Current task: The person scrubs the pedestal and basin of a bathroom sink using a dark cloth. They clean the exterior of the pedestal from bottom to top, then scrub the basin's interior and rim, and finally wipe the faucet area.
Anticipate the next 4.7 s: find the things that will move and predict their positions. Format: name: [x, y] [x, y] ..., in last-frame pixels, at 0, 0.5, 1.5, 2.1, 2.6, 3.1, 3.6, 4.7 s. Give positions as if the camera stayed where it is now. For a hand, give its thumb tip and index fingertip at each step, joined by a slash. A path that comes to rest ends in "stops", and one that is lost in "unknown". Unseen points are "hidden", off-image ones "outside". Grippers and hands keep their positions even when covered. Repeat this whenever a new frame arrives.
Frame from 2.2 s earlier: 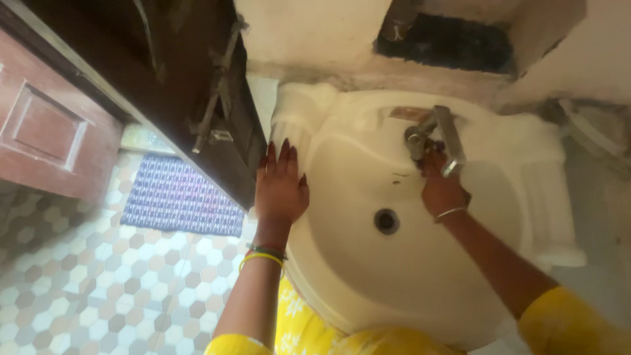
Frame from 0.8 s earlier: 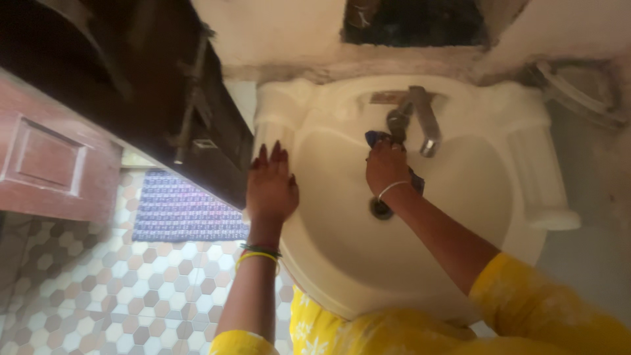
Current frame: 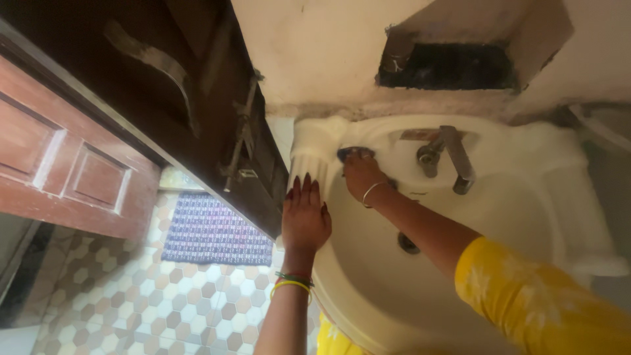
dark checked cloth: [359, 160] [341, 202] [354, 291] [379, 298] [461, 309] [480, 297] [487, 293] [545, 290]
left hand: [323, 208]/[314, 181] [322, 201]/[317, 182] [340, 241]/[340, 218] [354, 250]/[357, 242] [389, 291]/[384, 288] [391, 288]/[379, 293] [389, 289]/[385, 290] [397, 283]/[391, 272]
right hand: [352, 173]/[353, 164] [337, 215]/[322, 200] [382, 302]/[354, 305] [397, 305]/[377, 310] [464, 320]/[456, 331] [488, 307]/[483, 320] [494, 309]/[489, 321] [507, 299]/[489, 281]

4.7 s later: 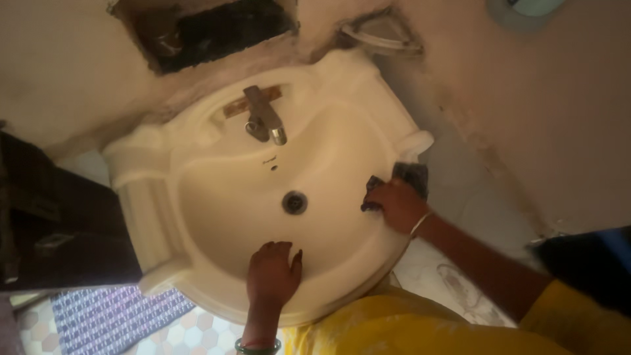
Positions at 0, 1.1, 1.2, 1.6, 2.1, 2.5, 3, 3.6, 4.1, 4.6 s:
dark checked cloth: [402, 183] [402, 167] [401, 171] [398, 164] [391, 162] [381, 195] [378, 193] [372, 205] [352, 224] [307, 261]
left hand: [298, 253]/[290, 246] [344, 240]/[329, 226] [343, 240]/[328, 224] [343, 240]/[329, 224] [344, 243]/[328, 224] [341, 242]/[329, 225] [337, 241]/[329, 225] [339, 242]/[334, 227] [303, 246]/[299, 245] [269, 252]/[265, 242]
right hand: [384, 207]/[366, 201] [390, 177]/[410, 150] [388, 181]/[413, 155] [385, 174]/[405, 147] [379, 183]/[385, 151] [364, 211]/[371, 210] [376, 213]/[367, 199] [374, 214]/[372, 210] [352, 230]/[356, 229] [300, 288]/[302, 268]

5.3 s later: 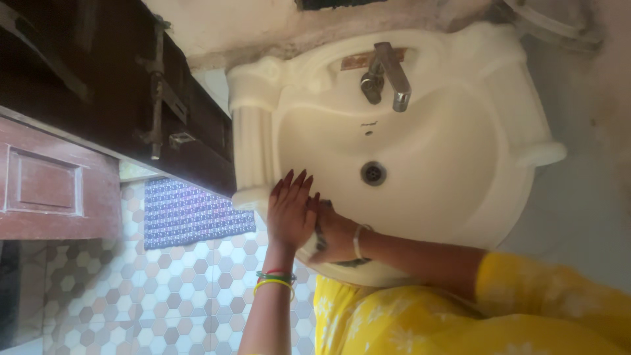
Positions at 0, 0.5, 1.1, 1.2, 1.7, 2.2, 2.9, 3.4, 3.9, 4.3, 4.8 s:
dark checked cloth: [330, 237] [415, 236] [332, 225] [340, 235] [389, 234] [401, 231] [433, 220] [470, 204] [455, 225] [466, 225] [404, 251]
left hand: [312, 199]/[309, 176] [319, 194]/[313, 176] [319, 187]/[315, 170] [320, 187]/[316, 171] [327, 190]/[314, 172] [320, 190]/[315, 175] [317, 190]/[315, 180] [317, 189]/[315, 180] [324, 197]/[317, 183] [317, 202]/[309, 187] [294, 217]/[294, 175]
right hand: [313, 260]/[303, 212] [424, 273]/[393, 230] [316, 264]/[292, 251] [348, 280]/[324, 271] [400, 252]/[378, 228] [404, 245]/[390, 226] [436, 227]/[429, 220] [459, 177]/[460, 186] [452, 189]/[444, 194] [495, 193]/[476, 192] [408, 251]/[417, 199]

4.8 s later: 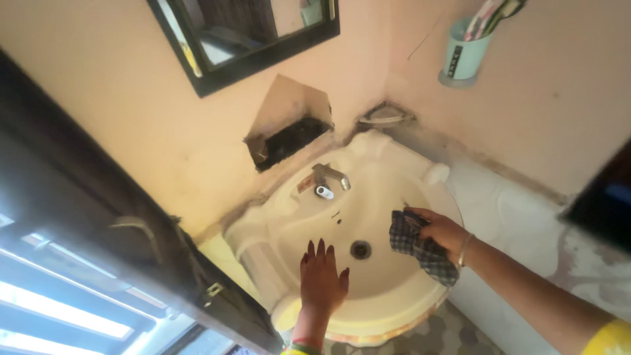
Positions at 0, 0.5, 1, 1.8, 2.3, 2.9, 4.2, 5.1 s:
dark checked cloth: [420, 245] [486, 354] outside outside outside outside outside outside
left hand: [346, 274]/[329, 248] outside/[327, 330] outside outside outside outside outside outside
right hand: [421, 241]/[403, 214] [456, 332]/[439, 320] outside outside outside outside outside outside

